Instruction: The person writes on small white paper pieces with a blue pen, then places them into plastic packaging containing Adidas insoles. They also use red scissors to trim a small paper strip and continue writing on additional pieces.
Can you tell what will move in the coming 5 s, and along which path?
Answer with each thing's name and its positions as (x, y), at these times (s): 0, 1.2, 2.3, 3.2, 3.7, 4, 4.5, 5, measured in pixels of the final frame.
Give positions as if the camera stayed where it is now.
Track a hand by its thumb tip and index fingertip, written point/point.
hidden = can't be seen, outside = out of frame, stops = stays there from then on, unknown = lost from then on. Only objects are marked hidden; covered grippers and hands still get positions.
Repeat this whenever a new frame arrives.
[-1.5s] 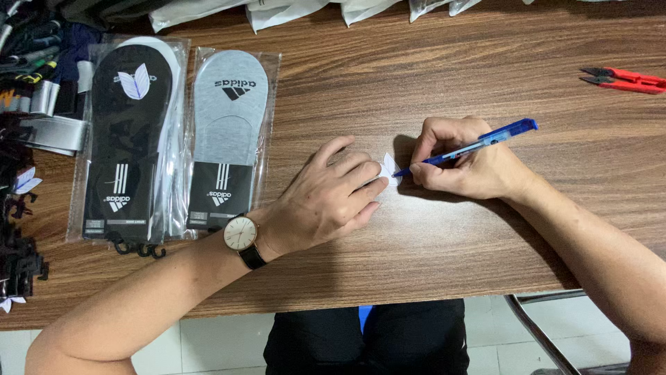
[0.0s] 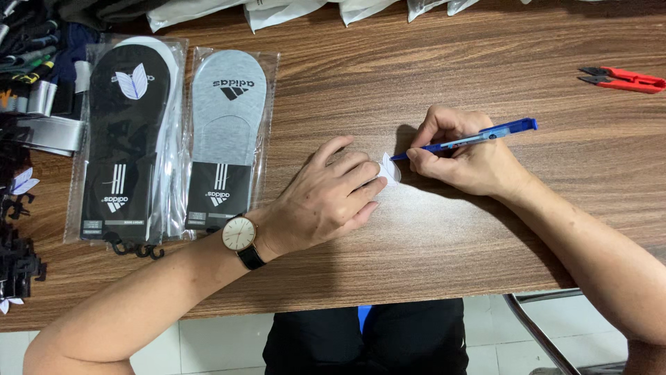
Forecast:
right hand: (413, 156)/(424, 154) (414, 170)/(423, 163) (412, 162)/(423, 158) (413, 165)/(425, 159) (415, 167)/(427, 163) (413, 170)/(423, 164) (412, 165)/(423, 161) (414, 156)/(425, 154)

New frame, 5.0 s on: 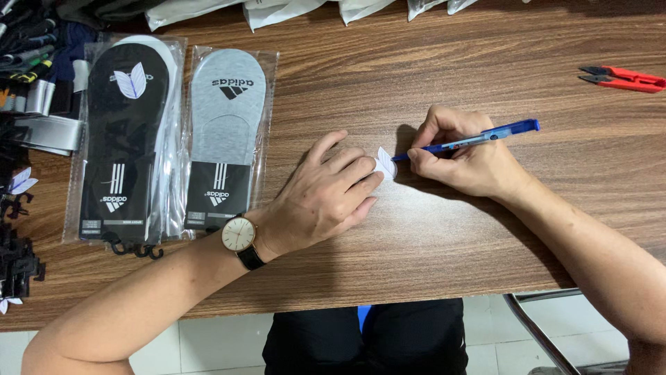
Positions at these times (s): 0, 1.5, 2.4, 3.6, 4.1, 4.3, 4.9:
blue ballpoint pen: (466, 142) (467, 144) (480, 141) (473, 142) (466, 149) (466, 147) (468, 142)
small white wing-shaped paper piece: (384, 165) (383, 163) (385, 166) (398, 179) stops
left hand: (376, 202)/(383, 179) (377, 203)/(381, 180) (374, 202)/(381, 179) (379, 225)/(386, 199) stops
right hand: (413, 156)/(425, 153) (413, 164)/(425, 160) (427, 168)/(440, 166) (421, 169)/(434, 165) (416, 176)/(428, 170) (416, 175)/(426, 169) (415, 162)/(426, 159)

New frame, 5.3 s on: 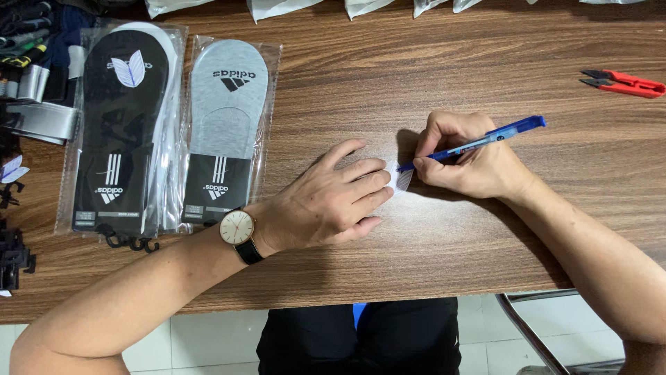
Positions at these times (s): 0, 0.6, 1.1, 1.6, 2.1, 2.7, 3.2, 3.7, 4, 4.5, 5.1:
right hand: (418, 165)/(429, 160) (423, 170)/(436, 166) (418, 176)/(429, 171) (418, 171)/(427, 168) (416, 165)/(425, 163) (423, 169)/(437, 165) (420, 174)/(429, 171) (419, 177)/(428, 172) (418, 178)/(427, 174) (413, 170)/(423, 166) (422, 172)/(434, 170)

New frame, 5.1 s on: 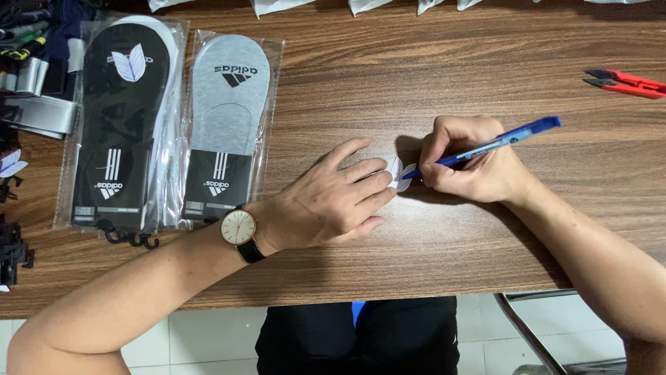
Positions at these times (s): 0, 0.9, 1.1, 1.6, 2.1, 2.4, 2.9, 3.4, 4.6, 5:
blue ballpoint pen: (481, 149) (471, 155) (469, 153) (468, 154) (477, 152) (473, 156) stops
right hand: (425, 170)/(438, 168) (418, 178)/(428, 171) (417, 174)/(426, 169) (413, 171)/(423, 165) (422, 175)/(435, 171) (418, 179)/(430, 175) stops

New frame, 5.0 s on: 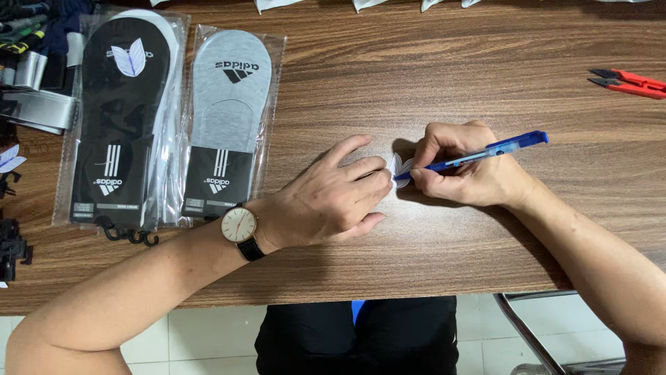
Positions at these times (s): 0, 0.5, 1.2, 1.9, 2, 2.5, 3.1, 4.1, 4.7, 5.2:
blue ballpoint pen: (470, 157) (482, 121) (478, 137) (472, 146) stops
right hand: (416, 178)/(427, 172) (437, 114)/(445, 105) (423, 155)/(433, 153) (416, 164)/(428, 161) (418, 169)/(430, 165) (417, 164)/(429, 161) (418, 167)/(431, 164) stops

